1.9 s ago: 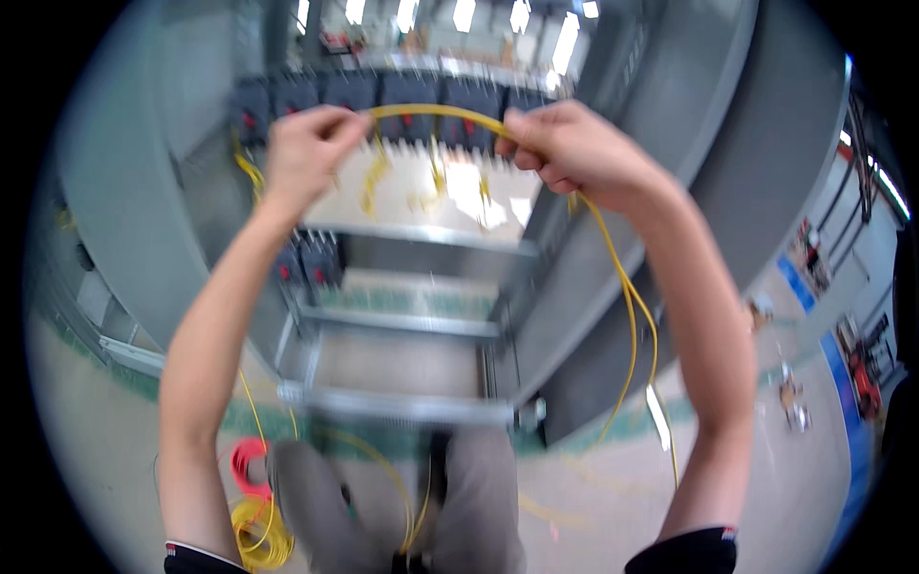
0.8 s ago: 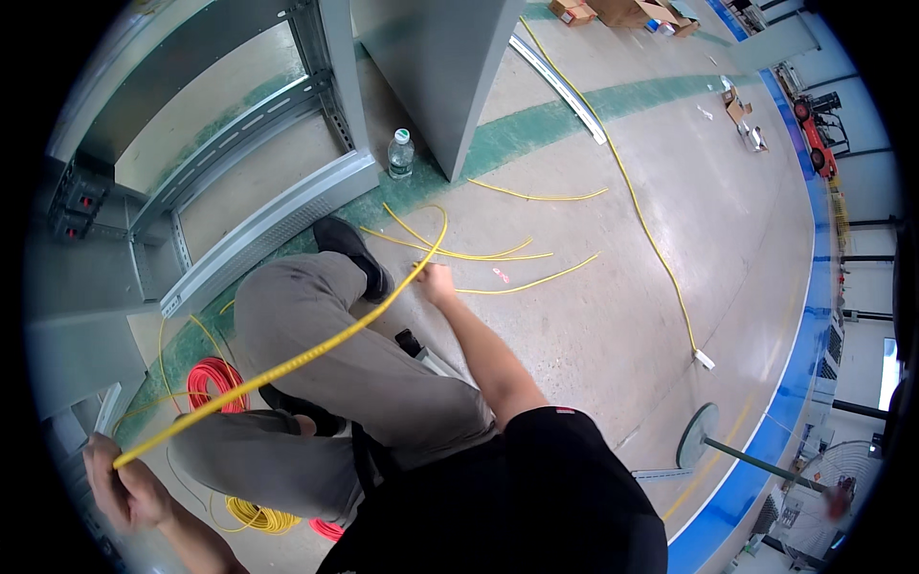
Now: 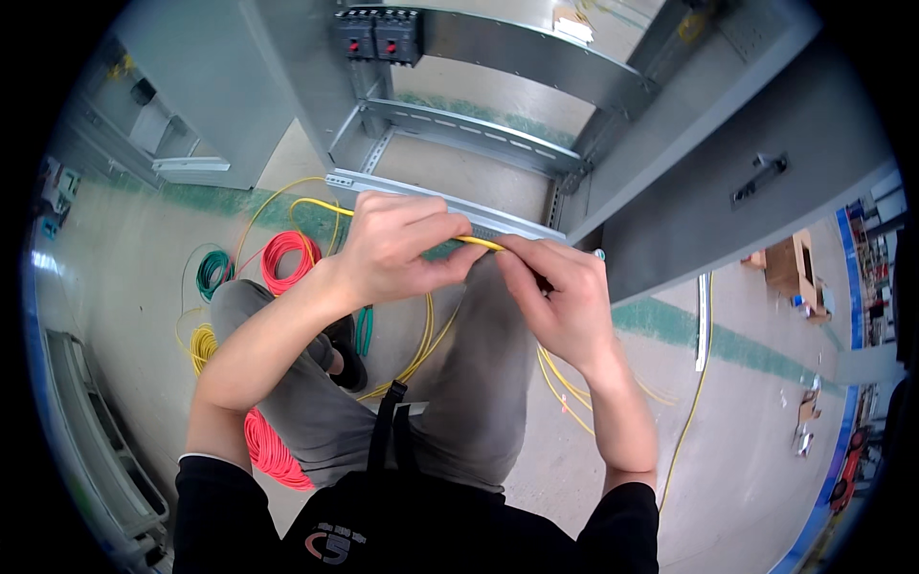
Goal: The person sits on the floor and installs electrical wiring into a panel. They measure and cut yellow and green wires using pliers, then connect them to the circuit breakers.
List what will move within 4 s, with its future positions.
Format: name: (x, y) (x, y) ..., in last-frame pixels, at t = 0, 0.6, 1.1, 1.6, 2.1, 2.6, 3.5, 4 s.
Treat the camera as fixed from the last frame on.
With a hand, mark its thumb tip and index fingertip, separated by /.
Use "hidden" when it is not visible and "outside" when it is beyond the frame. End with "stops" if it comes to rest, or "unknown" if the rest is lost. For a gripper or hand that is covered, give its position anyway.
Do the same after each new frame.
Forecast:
green-handled pliers: (365, 327) (365, 327) (369, 314) (455, 224) (433, 206) (431, 203) (376, 313) (372, 327)
long yellow wire: (478, 241) (399, 178) (408, 161) (380, 125) (373, 139) (411, 143) (536, 126) (569, 186)
left hand: (469, 243)/(458, 234) (431, 174)/(429, 162) (382, 332)/(362, 320) (476, 250)/(483, 228) (460, 242)/(470, 196) (464, 225)/(464, 219) (400, 324)/(393, 317) (411, 375)/(404, 371)
right hand: (506, 265)/(504, 245) (488, 193)/(492, 197) (480, 203)/(483, 203) (480, 182)/(483, 174) (479, 189)/(481, 183) (487, 200)/(492, 195) (566, 186)/(559, 178) (576, 233)/(568, 232)

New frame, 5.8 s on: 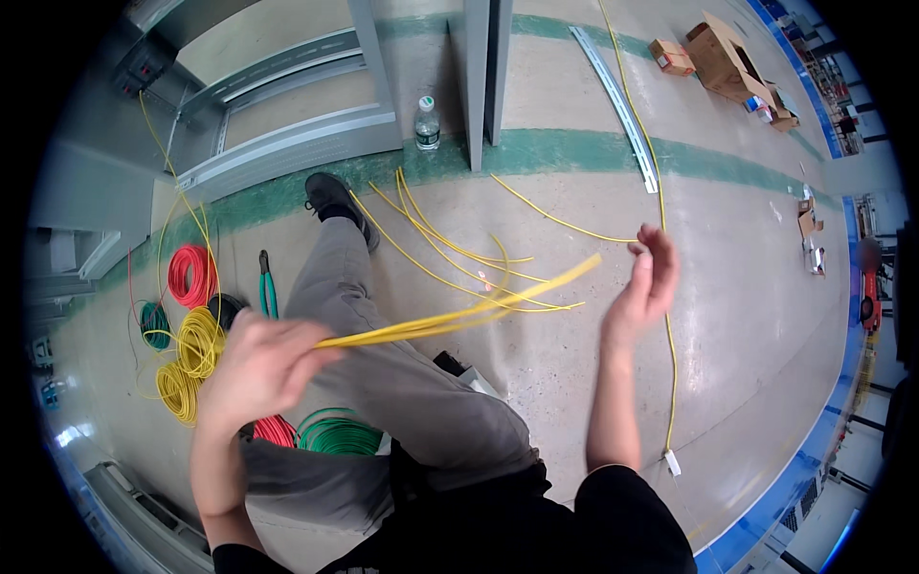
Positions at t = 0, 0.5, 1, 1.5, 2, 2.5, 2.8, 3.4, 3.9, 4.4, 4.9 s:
bunch of three yellow wire pieces: (402, 330) (442, 313) (476, 247) (459, 284) (454, 301) (557, 322) (617, 383) (591, 396) stops
bunch of four yellow wire pieces: (448, 247) (448, 247) (448, 247) (448, 247) (448, 247) (448, 247) (448, 247) (448, 247) (460, 290) (524, 353) (525, 349)
left hand: (334, 355)/(318, 353) (374, 300)/(376, 279) (207, 309)/(207, 295) (217, 338)/(217, 328) (211, 336)/(211, 330) (199, 320)/(202, 318) (184, 315)/(187, 314) (194, 345)/(198, 347) (195, 354)/(199, 356) (191, 324)/(197, 325) (205, 324)/(215, 304)
right hand: (614, 257)/(623, 234) (507, 351)/(508, 368) (494, 264)/(506, 265) (463, 289)/(464, 284) (454, 307)/(453, 302) (566, 339)/(564, 332) (599, 400)/(600, 401) (553, 343)/(562, 326) (469, 291)/(470, 285) (525, 364)/(528, 363) (532, 316)/(537, 317)

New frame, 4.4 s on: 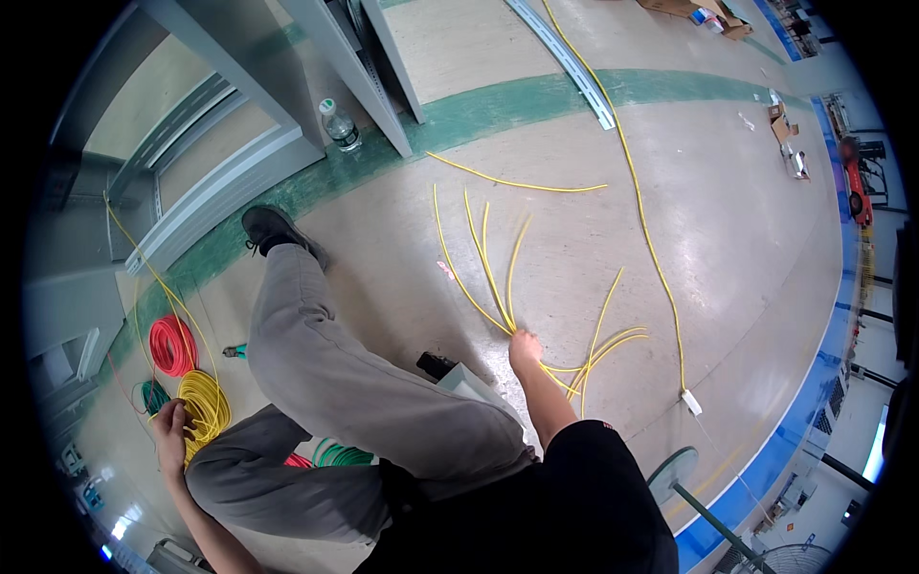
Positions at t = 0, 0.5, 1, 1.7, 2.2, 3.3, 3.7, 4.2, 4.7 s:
bunch of four yellow wire pieces: (513, 329) (511, 326) hidden hidden hidden (377, 406) (377, 406) hidden hidden
cut yellow wire piece: (515, 184) (515, 184) (515, 184) (501, 188) (485, 138) (261, 268) (266, 237) (332, 180) hidden
left hand: (177, 403)/(183, 401) (163, 442)/(165, 420) unknown
right hand: (515, 340)/(518, 339) (509, 291)/(515, 290) (477, 228)/(478, 227) (497, 185)/(499, 180) (490, 141)/(486, 135) (317, 263)/(296, 257) (333, 243)/(310, 230) (353, 192)/(346, 188) (316, 251)/(316, 251)

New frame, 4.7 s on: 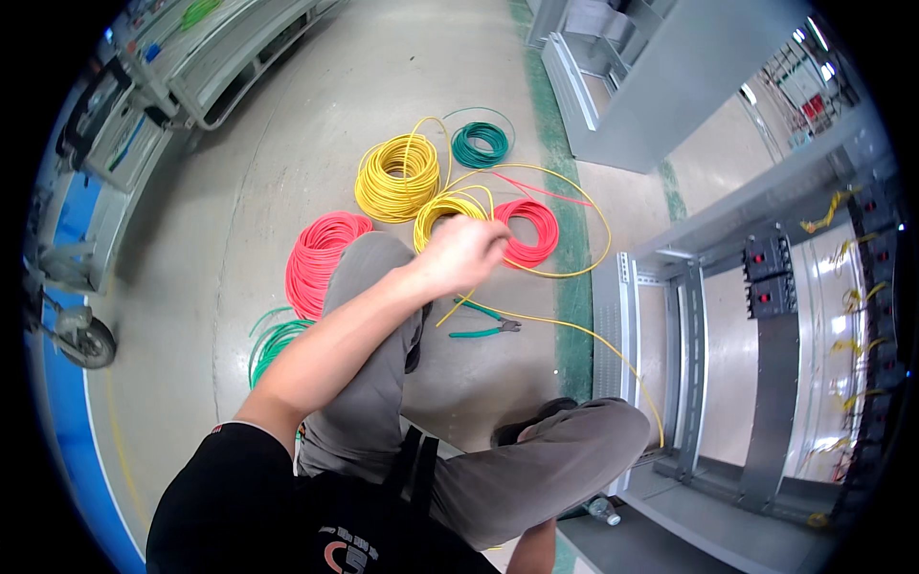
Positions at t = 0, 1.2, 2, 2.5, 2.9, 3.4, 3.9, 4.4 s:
left hand: (498, 242)/(504, 235) (434, 200)/(443, 200) (467, 227)/(469, 224) (472, 285)/(475, 282) (484, 306)/(485, 304) (548, 367)/(519, 381) (549, 373)/(547, 375) (547, 374)/(545, 375)
right hand: (525, 443)/(524, 439) (575, 344)/(573, 329) (595, 334)/(593, 325) (571, 386)/(571, 372) (559, 403)/(562, 388) (552, 378)/(551, 356) (541, 379)/(554, 354) (531, 380)/(550, 352)

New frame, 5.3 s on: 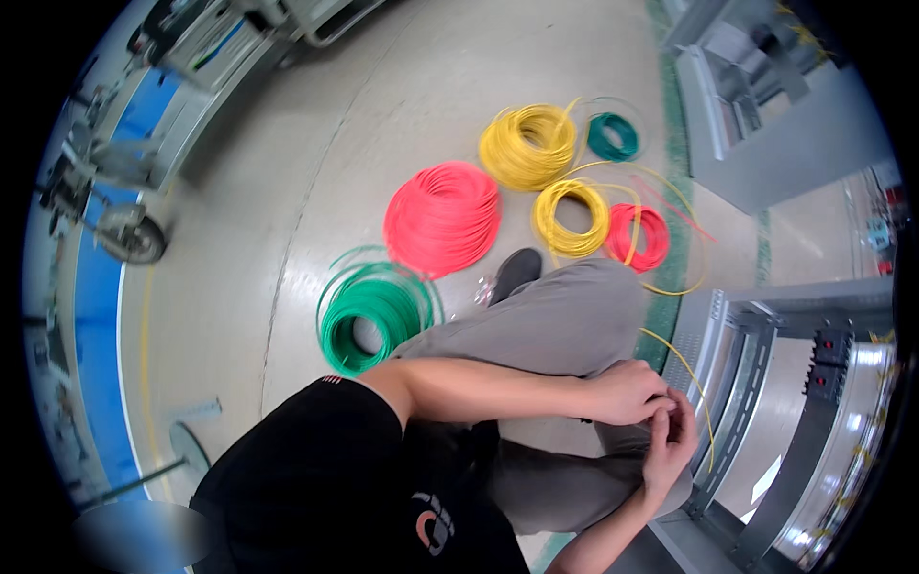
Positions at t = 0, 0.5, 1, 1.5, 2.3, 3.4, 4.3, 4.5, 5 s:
small dark green wire coil: (612, 136) (612, 136) (612, 136) (612, 136) (641, 149) (629, 315) (641, 287) stops
green wire strand: hidden hidden hidden hidden hidden hidden (668, 240) (658, 247) (807, 107)
left hand: (669, 406)/(652, 404) (571, 412)/(546, 423) (643, 205)/(630, 233) (619, 170)/(618, 157) (650, 142)/(644, 140) (612, 322)/(616, 319) (629, 305)/(633, 299) (662, 257)/(661, 251) (847, 93)/(841, 113)
right hand: (662, 411)/(669, 394) (667, 406)/(665, 393) (654, 410)/(656, 397) (686, 398)/(688, 386) (707, 368)/(714, 352) (691, 410)/(701, 391) (695, 407)/(704, 388) (680, 408)/(692, 391) (691, 391)/(688, 382)

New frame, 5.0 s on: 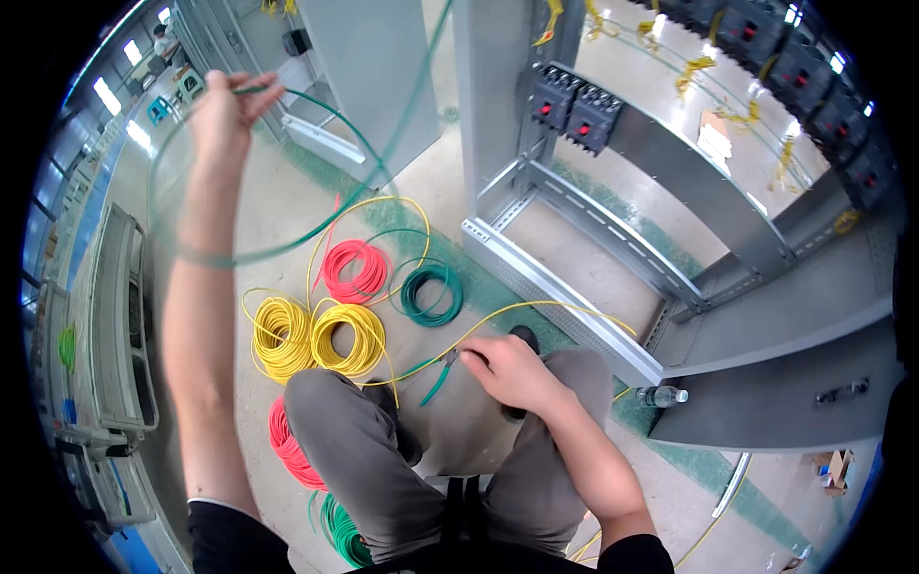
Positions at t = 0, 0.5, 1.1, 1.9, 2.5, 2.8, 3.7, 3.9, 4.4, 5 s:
green wire strand: (273, 90) (458, 337) (560, 325) (571, 319) (583, 251) (587, 220) (570, 204) (561, 190) (570, 175) (608, 195)
left hand: (218, 71)/(247, 74) (482, 356)/(454, 390) (454, 427)/(442, 432) (546, 381)/(528, 376) (578, 282)/(583, 291) (606, 288)/(603, 306) (563, 232)/(548, 229) (541, 215)/(523, 214) (527, 210)/(508, 210) (573, 218)/(595, 181)
right hand: (467, 356)/(465, 351) (493, 297)/(476, 298) (697, 160)/(688, 164) (686, 137)/(649, 155) (597, 150)/(614, 176) (757, 126)/(738, 161) (648, 129)/(625, 179) (639, 126)/(599, 161) (685, 97)/(657, 121) (688, 137)/(654, 154)

